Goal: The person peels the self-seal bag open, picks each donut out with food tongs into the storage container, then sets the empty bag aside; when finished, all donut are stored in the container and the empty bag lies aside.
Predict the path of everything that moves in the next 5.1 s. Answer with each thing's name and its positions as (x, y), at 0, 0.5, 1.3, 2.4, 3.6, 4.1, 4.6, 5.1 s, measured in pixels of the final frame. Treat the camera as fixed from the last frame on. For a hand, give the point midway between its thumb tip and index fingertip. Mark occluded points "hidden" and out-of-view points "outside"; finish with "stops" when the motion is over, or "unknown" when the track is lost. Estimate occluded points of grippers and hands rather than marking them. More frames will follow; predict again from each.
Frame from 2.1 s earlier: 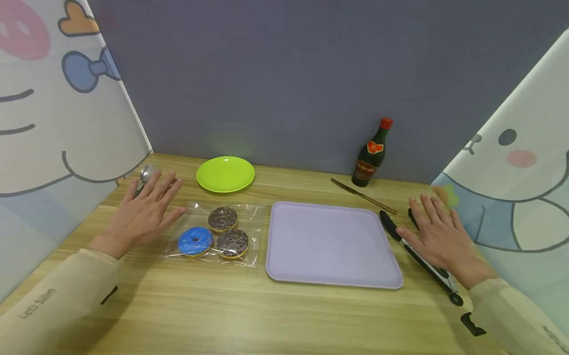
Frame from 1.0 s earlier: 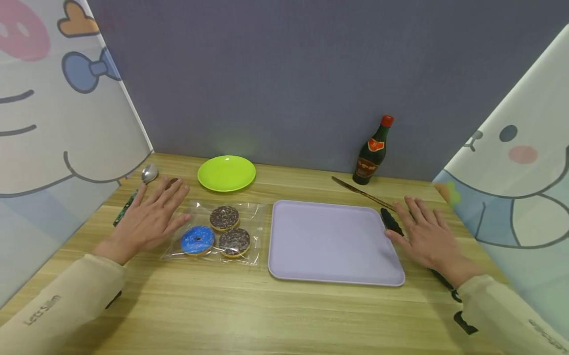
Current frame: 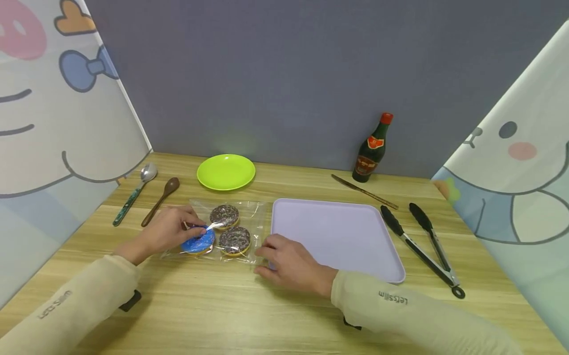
right hand: (253, 268) (250, 268) (267, 268) (253, 248) (273, 247) (263, 232) (259, 226) (267, 225)

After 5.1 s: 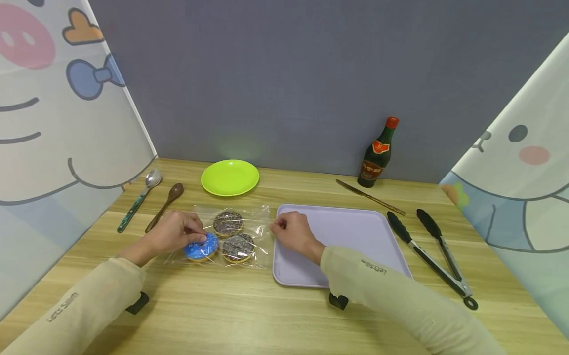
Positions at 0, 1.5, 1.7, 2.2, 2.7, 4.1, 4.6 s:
left hand: (200, 243) (201, 243) (201, 242) (201, 242) (201, 239) (206, 235) (211, 236)
right hand: (270, 231) (266, 224) (271, 222) (279, 221) (273, 240) (272, 248) (271, 240)

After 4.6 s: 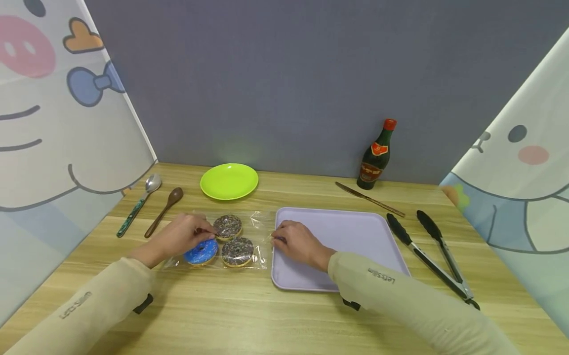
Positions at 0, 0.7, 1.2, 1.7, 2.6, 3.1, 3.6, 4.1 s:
right hand: (269, 243) (270, 247) (278, 247) (311, 256) (270, 253) (271, 253) (283, 249) (380, 251)

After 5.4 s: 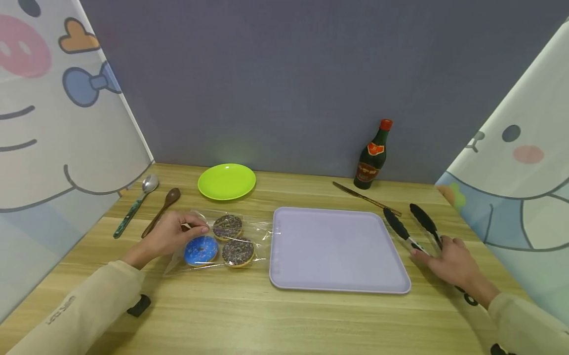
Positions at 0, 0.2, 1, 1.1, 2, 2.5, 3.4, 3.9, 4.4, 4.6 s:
chocolate sprinkle donut: (238, 252) (238, 252) (238, 252) (238, 252) (238, 252) (238, 252) (232, 257) (241, 250) (262, 240) (270, 237)
black and steel food tongs: (429, 250) (418, 244) (334, 251) (325, 250) (305, 245) (297, 246) (291, 247) (299, 246) (317, 243) (325, 242)
right hand: (435, 251) (421, 246) (337, 258) (327, 258) (305, 252) (298, 250) (291, 252) (300, 253) (320, 249) (328, 247)

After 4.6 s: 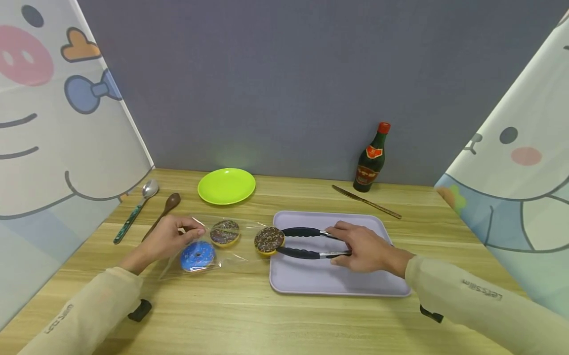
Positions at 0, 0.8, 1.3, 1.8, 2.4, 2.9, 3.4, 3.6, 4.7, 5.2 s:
chocolate sprinkle donut: (269, 241) (298, 231) stops
black and steel food tongs: (325, 245) (351, 241) (352, 242) (353, 239) (320, 252) (299, 255) (283, 252) (278, 250) (267, 248) (271, 251)
right hand: (328, 250) (356, 246) (358, 248) (358, 246) (323, 258) (302, 262) (285, 257) (279, 255) (267, 254) (270, 258)

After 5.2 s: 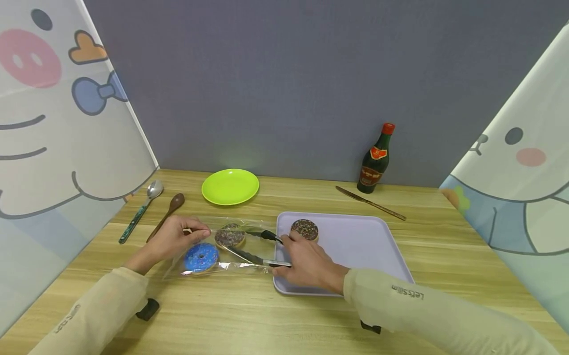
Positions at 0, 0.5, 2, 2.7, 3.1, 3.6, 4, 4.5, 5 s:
chocolate sprinkle donut: (230, 236) (238, 244) (312, 254) (338, 238) stops
black and steel food tongs: (275, 251) (286, 258) (364, 282) (388, 269) (385, 261) (384, 261) (386, 261) (373, 259) (338, 268)
right hand: (274, 259) (287, 263) (371, 294) (395, 279) (393, 271) (392, 271) (393, 270) (380, 268) (343, 276)

